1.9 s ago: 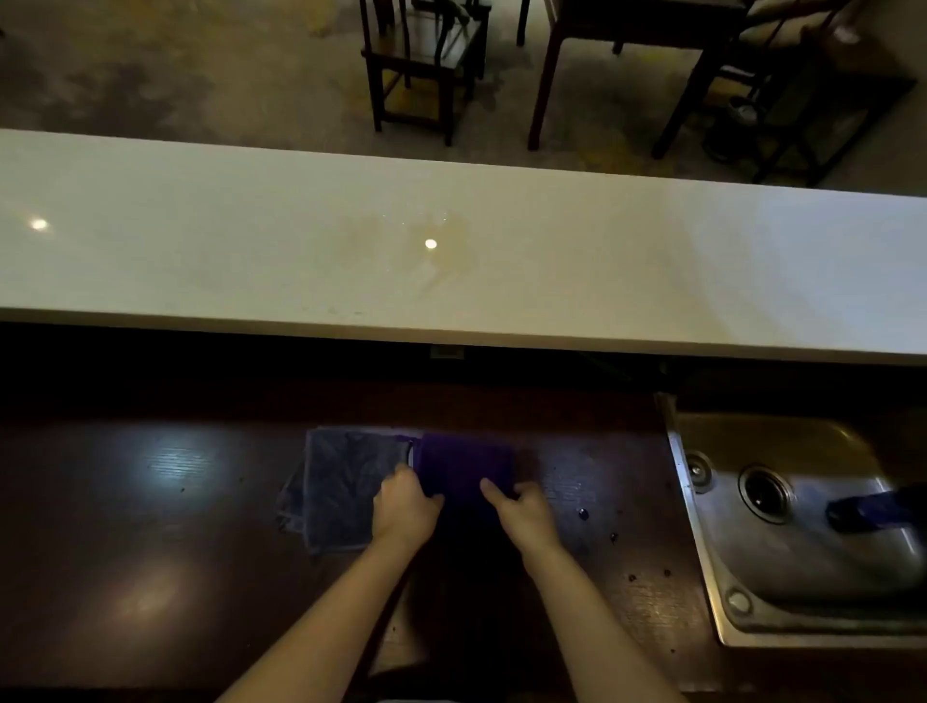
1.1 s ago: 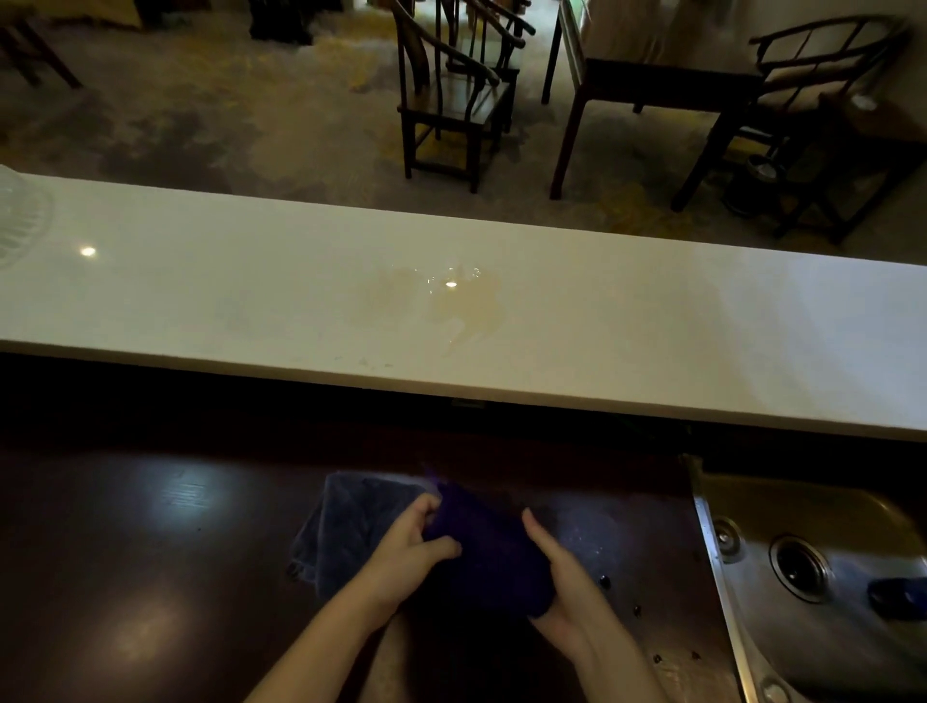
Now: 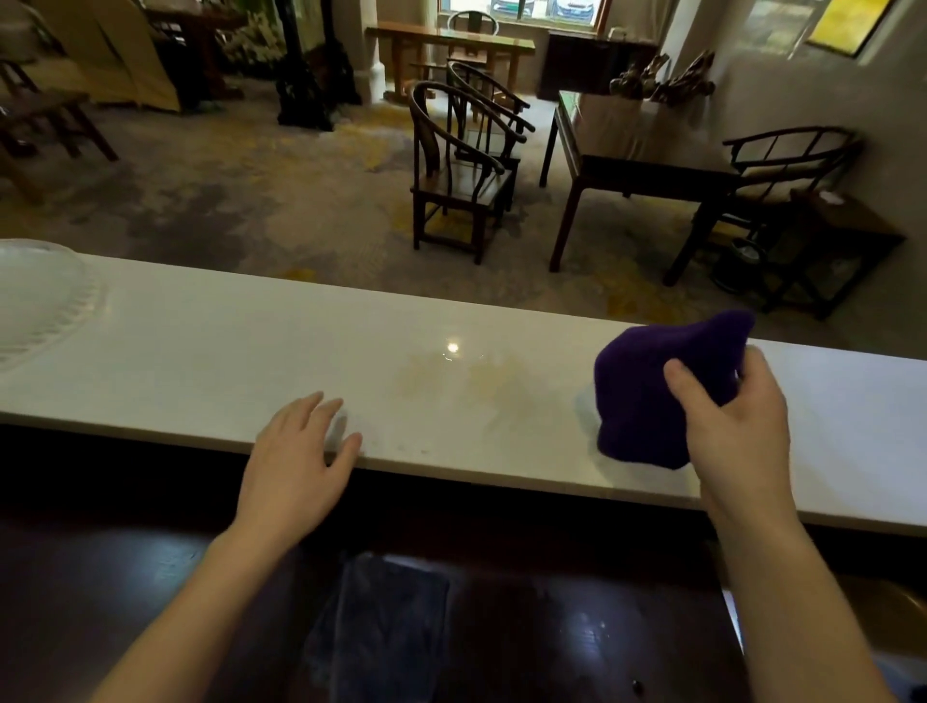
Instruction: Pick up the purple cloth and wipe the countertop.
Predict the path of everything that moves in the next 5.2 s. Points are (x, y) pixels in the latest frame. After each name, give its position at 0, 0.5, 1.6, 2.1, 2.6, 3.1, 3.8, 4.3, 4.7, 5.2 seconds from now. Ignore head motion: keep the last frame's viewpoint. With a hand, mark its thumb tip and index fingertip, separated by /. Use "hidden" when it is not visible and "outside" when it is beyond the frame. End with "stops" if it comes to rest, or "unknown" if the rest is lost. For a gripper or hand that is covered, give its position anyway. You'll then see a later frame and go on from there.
purple cloth: (663, 391) (594, 413) (428, 381) (590, 382) (510, 352) (366, 351) (444, 410) (576, 397) (458, 381) (391, 377)
left hand: (353, 441)/(337, 410) (339, 447)/(326, 415) (324, 461)/(321, 425) (324, 461)/(321, 424) (324, 462)/(312, 429) (327, 458)/(277, 404) (324, 462)/(303, 425) (322, 464)/(304, 432) (323, 463)/(305, 431) (338, 444)/(320, 406)
right hand: (666, 363)/(695, 334) (563, 427)/(577, 398) (400, 411)/(392, 368) (554, 382)/(567, 360) (462, 342)/(472, 336) (315, 372)/(317, 350) (416, 451)/(401, 415) (536, 404)/(541, 376) (414, 395)/(413, 366) (394, 370)/(375, 361)

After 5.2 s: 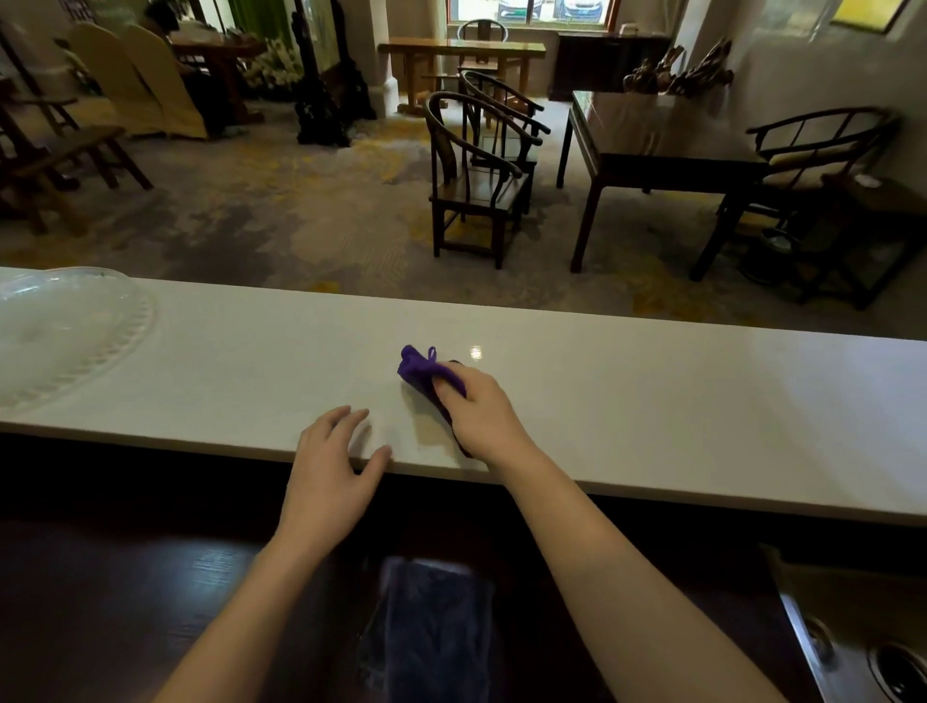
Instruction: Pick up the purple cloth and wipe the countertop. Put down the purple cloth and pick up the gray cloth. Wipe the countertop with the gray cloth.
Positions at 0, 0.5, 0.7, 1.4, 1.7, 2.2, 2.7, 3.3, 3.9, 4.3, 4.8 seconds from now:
purple cloth: (435, 384) (486, 386) (527, 425) (624, 690) outside (595, 696) (570, 678) stops
gray cloth: (432, 631) (432, 631) (432, 631) (432, 631) (432, 631) (432, 631) (437, 634) (433, 638) (451, 576) (561, 473) (696, 388)
left hand: (385, 451)/(366, 414) (403, 360)/(441, 366) (458, 382)/(455, 370) (553, 606)/(559, 594) (544, 645)/(539, 623) (534, 652)/(516, 595) (406, 635)/(364, 609) (403, 620)/(397, 616) (422, 546)/(428, 519) (439, 443)/(437, 414) (369, 469)/(345, 448)
right hand: (438, 377)/(418, 369) (518, 325)/(486, 322) (569, 341)/(534, 346) (640, 616)/(622, 610) (620, 658)/(610, 637) (615, 663)/(637, 617) (464, 640)/(490, 597) (453, 633)/(490, 592) (506, 544)/(462, 547) (587, 452)/(574, 430) (693, 435)/(694, 401)

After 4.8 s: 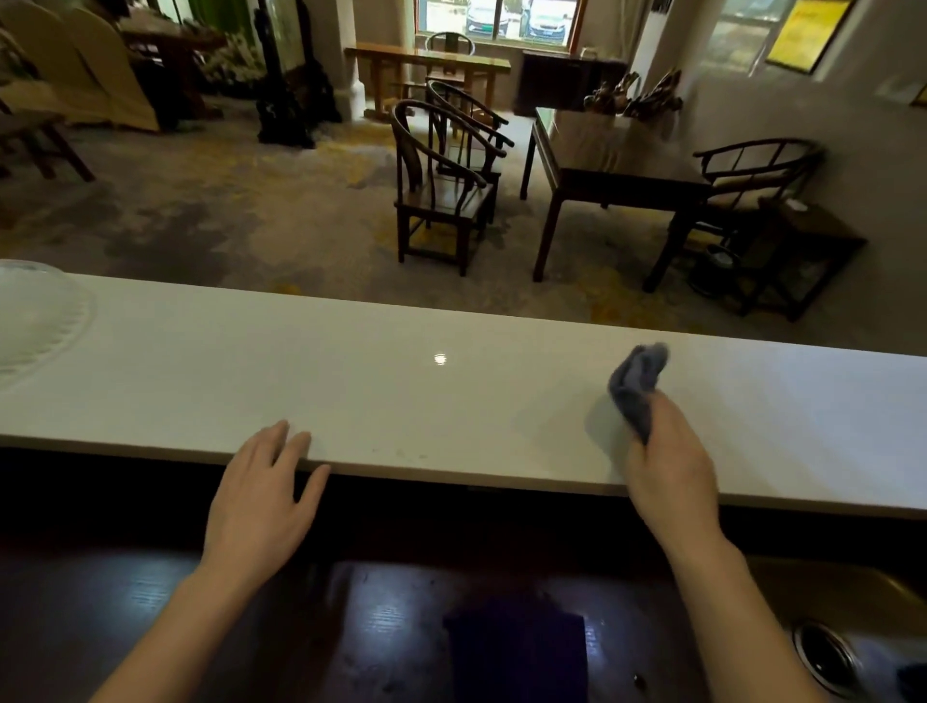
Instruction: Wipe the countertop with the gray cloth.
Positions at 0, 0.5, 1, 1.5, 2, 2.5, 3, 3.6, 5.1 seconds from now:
gray cloth: (637, 388) (518, 435) (387, 440) (374, 389) (404, 355) (561, 367) (565, 380) (356, 388) (416, 425)
right hand: (633, 432)/(635, 401) (480, 466)/(482, 414) (340, 482)/(342, 429) (342, 402)/(327, 359) (378, 355)/(369, 338) (535, 370)/(534, 343) (529, 367)/(531, 351) (314, 408)/(305, 384) (382, 446)/(374, 405)

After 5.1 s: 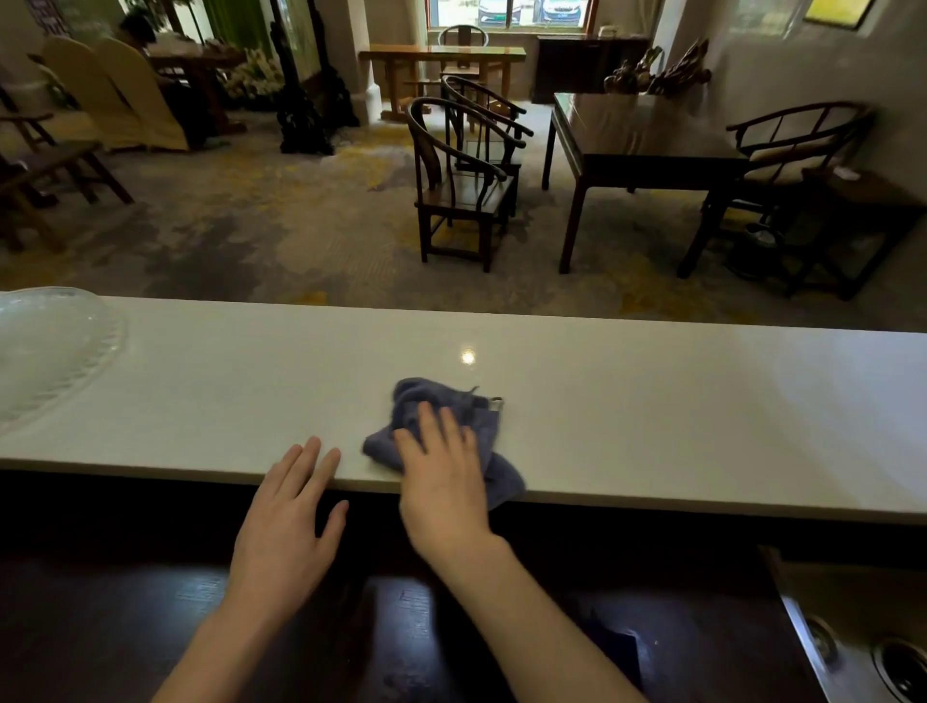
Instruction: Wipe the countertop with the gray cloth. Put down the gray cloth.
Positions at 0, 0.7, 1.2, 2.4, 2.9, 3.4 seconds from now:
gray cloth: (445, 438) (489, 365) (465, 373) (473, 573) (436, 675) (430, 694)
left hand: (342, 505)/(330, 459) (338, 503)/(329, 458) (411, 421)/(391, 372) (443, 495)/(438, 483) (408, 634)/(409, 596) (408, 647)/(403, 592)
right hand: (410, 461)/(401, 418) (469, 369)/(460, 351) (493, 329)/(470, 324) (522, 510)/(494, 502) (470, 640)/(463, 657) (467, 661)/(483, 661)

